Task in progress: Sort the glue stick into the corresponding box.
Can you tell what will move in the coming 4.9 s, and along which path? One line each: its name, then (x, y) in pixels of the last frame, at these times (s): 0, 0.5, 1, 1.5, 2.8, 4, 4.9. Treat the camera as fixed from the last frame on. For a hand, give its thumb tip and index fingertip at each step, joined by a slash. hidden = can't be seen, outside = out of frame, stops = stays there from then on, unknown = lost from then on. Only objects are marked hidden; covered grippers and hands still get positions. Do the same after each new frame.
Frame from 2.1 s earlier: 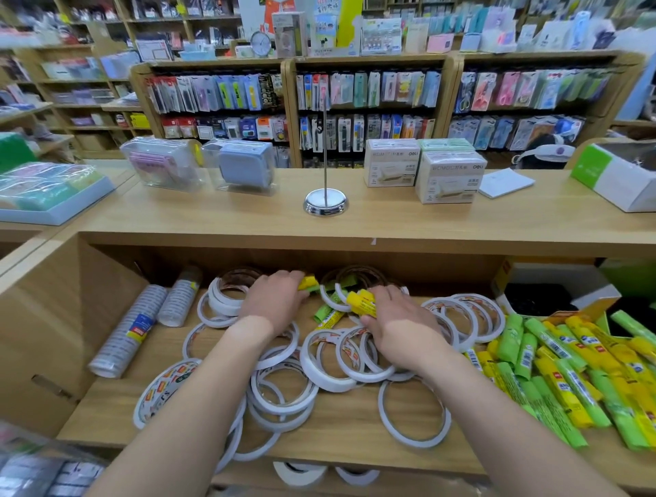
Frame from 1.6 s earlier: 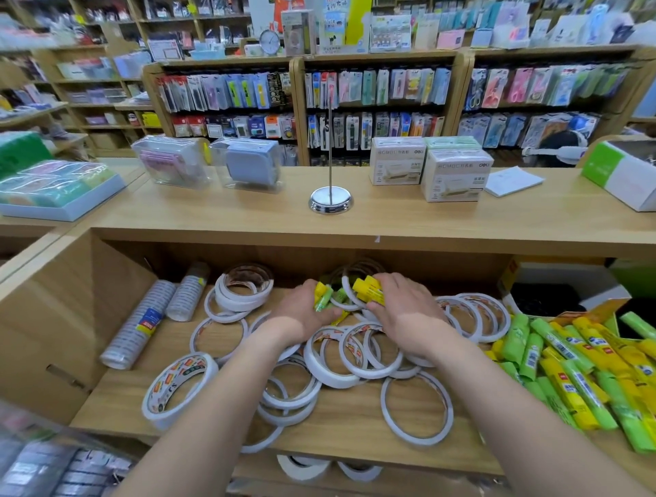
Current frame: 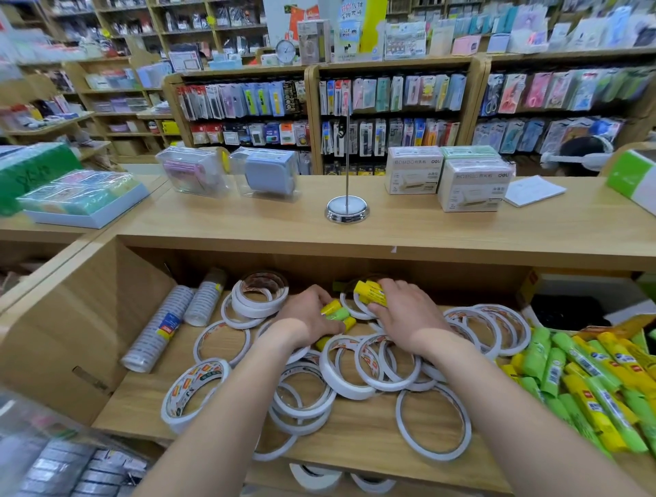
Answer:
bunch of yellow glue sticks: (371, 293) (371, 292) (370, 292) (430, 307) hidden hidden hidden
bunch of green and yellow glue sticks: (334, 315) (329, 311) (329, 312) (352, 306) (565, 350) hidden hidden
pile of yellow and green glue sticks: (584, 387) (584, 387) (584, 387) (584, 387) (632, 395) (603, 393) (594, 385)
left hand: (347, 327)/(328, 301) (345, 327)/(320, 292) (340, 323)/(323, 299) (369, 317)/(354, 306) (579, 365)/(566, 334) (592, 425)/(560, 379) (624, 462)/(546, 375)
right hand: (369, 300)/(376, 281) (369, 299)/(377, 284) (368, 298)/(375, 286) (423, 319)/(431, 284) (653, 405)/outside (626, 403)/(610, 371) outside

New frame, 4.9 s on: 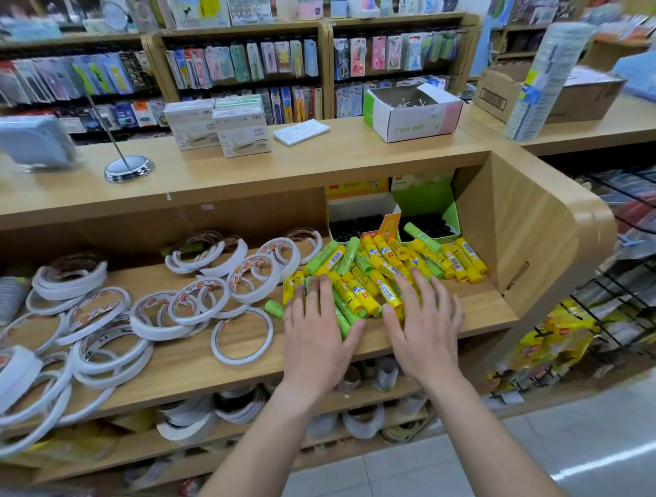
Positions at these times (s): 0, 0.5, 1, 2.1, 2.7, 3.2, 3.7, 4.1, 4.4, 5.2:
green glue stick: (181, 247) (181, 247) (181, 247) (125, 266) (289, 320) (276, 317) (288, 289) (297, 282) (301, 278) (290, 294)
pile of yellow and green glue sticks: (371, 277) (370, 277) (387, 280) (387, 280) (387, 280) (381, 278) (380, 280) (382, 279) (386, 280) (380, 277)
left hand: (363, 317)/(322, 275) (356, 331)/(311, 283) (244, 314)/(217, 283) (108, 264)/(103, 262) (295, 330)/(285, 303) (280, 334)/(268, 309) (311, 324)/(293, 297) (332, 319)/(304, 293) (342, 314)/(315, 288) (333, 311)/(333, 278)
right hand: (387, 303)/(398, 278) (387, 311)/(404, 281) (285, 287)/(296, 257) (176, 273)/(188, 242) (334, 269)/(332, 240) (316, 309)/(322, 277) (322, 322)/(338, 287) (339, 325)/(358, 286) (346, 324)/(362, 284) (331, 332)/(364, 281)

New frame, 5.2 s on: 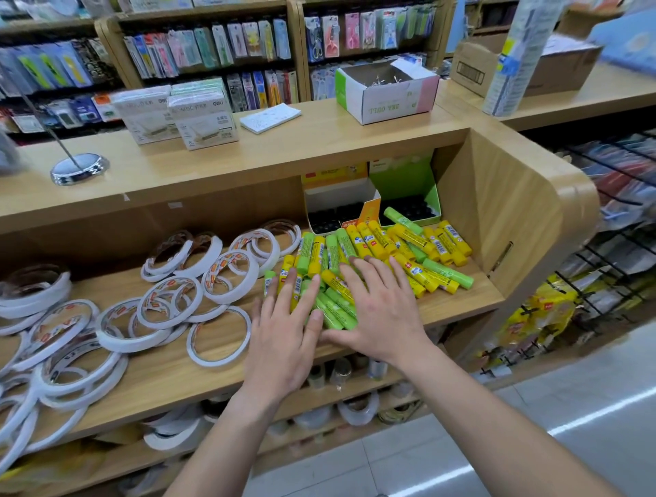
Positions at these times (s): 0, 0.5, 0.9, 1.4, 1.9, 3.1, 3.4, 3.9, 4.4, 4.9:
green glue stick: (269, 284) (269, 284) (269, 284) (269, 284) (269, 284) (269, 284) (269, 284) (269, 294) (269, 304) (268, 290)
pile of yellow and green glue sticks: (364, 266) (366, 267) (363, 266) (364, 265) (381, 263) (390, 255) (384, 253) (398, 257) (389, 260) (377, 259)
left hand: (316, 307)/(314, 273) (378, 329)/(351, 274) (379, 316)/(362, 284) (388, 315)/(376, 272) (418, 304)/(398, 261) (426, 297)/(394, 248) (427, 290)/(402, 247) (314, 290)/(292, 258) (280, 307)/(272, 273) (228, 314)/(222, 289)
right hand: (314, 329)/(347, 273) (405, 286)/(413, 256) (390, 308)/(403, 272) (394, 307)/(400, 276) (442, 285)/(441, 267) (444, 267)/(441, 245) (437, 270)/(439, 246) (324, 275)/(318, 255) (296, 275)/(292, 249) (255, 305)/(268, 279)

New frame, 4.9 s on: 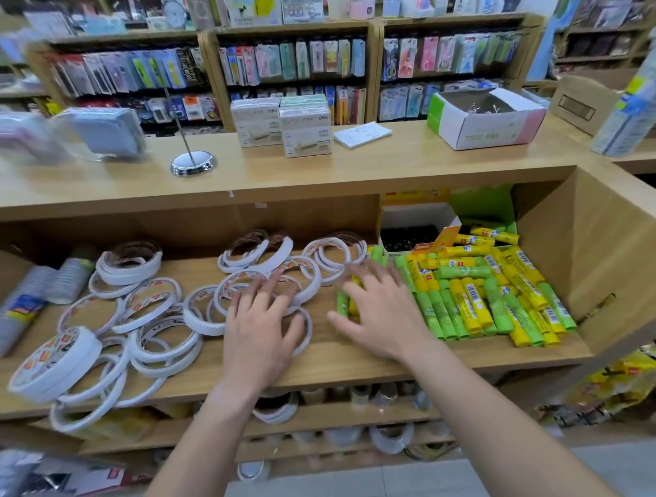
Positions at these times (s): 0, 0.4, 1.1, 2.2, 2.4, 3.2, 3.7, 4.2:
green glue stick: (343, 300) (352, 303) (294, 303) stops
pile of yellow and green glue sticks: (466, 289) (464, 292) (396, 301) stops
pile of white tape rolls: (210, 309) (210, 309) (215, 305) (246, 279) (248, 281) (249, 282) (244, 281) (237, 288)
wide white tape roll: (55, 363) (55, 363) (59, 358) (140, 284) (144, 283) (140, 292) (146, 288) (133, 291)
left hand: (298, 316)/(294, 290) (290, 307)/(286, 286) (114, 368)/(61, 349) (102, 303)/(95, 287) (122, 292)/(106, 259) (192, 324)/(162, 276) (246, 343)/(213, 288) (244, 332)/(221, 291)
right hand: (328, 312)/(337, 288) (342, 319)/(348, 297) (142, 385)/(153, 320) (140, 344)/(172, 280) (140, 339)/(172, 280) (234, 297)/(276, 254) (274, 335)/(305, 286) (259, 334)/(290, 283)

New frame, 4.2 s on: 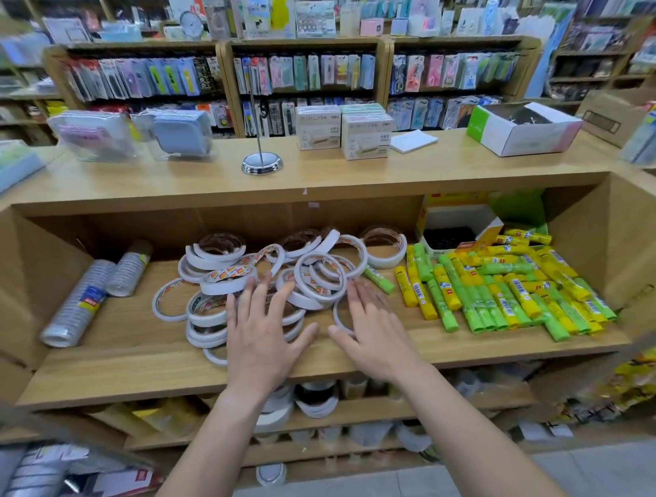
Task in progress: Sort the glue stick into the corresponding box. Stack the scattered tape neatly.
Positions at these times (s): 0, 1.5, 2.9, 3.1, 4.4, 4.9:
pile of white tape rolls: (282, 285) (254, 288) (246, 284) (249, 286) stops
wide white tape roll: (229, 278) (229, 278) (214, 281) (210, 287) (226, 285) (226, 285)
thin white tape ring: (357, 316) (353, 301) stops
white tape roll with printed core: (383, 247) (353, 226) (279, 245) (280, 248) stops
left hand: (315, 321)/(288, 283) (333, 319)/(320, 289) (230, 292)/(197, 266) (215, 298)/(195, 266) (478, 326)/(454, 302) (492, 331)/(478, 306)
right hand: (329, 323)/(350, 277) (351, 247)/(341, 230) (266, 264)/(249, 259) (243, 272)/(229, 267) (541, 345)/(534, 329) (522, 305)/(527, 290)

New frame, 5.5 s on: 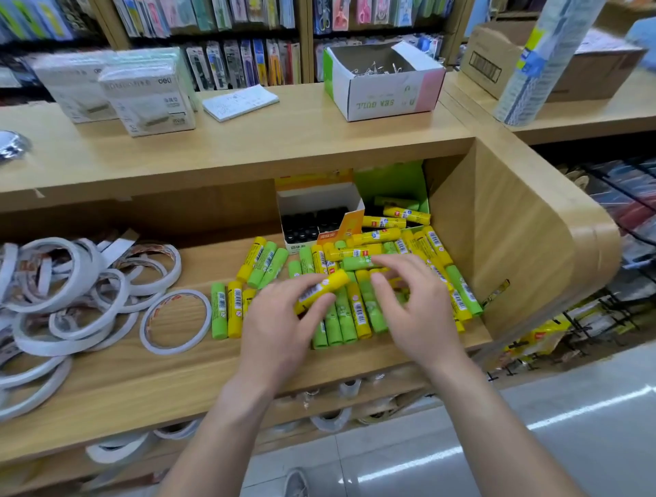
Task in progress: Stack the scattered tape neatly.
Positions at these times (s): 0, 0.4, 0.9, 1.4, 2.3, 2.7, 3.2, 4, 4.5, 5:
yellow glue stick: (322, 289) (309, 284) (296, 275) (286, 253) (272, 265) (266, 264) (266, 264) (267, 262) (272, 243) (283, 213)
yellow glue stick: (355, 253) (341, 249) (360, 239) (335, 242) (277, 219) (272, 221) (263, 218) hidden hidden hidden
yellow glue stick: (251, 259) (251, 259) (251, 259) (251, 259) (251, 259) (251, 259) (251, 259) (251, 259) (239, 261) (227, 262)
left hand: (333, 293)/(324, 275) (316, 286)/(309, 274) (306, 278)/(301, 266) (292, 259)/(291, 243) (277, 275)/(275, 262) (273, 274)/(272, 262) (272, 274)/(270, 263) (273, 272)/(272, 261) (273, 258)/(273, 242) (221, 266)/(218, 248)
right hand: (374, 276)/(370, 260) (341, 269)/(348, 241) (352, 244)/(352, 223) (330, 246)/(337, 243) (276, 215)/(294, 205) (270, 213)/(290, 205) (279, 219)/(271, 210) (288, 223)/(266, 199) (266, 249)/(261, 229) (287, 215)/(289, 205)

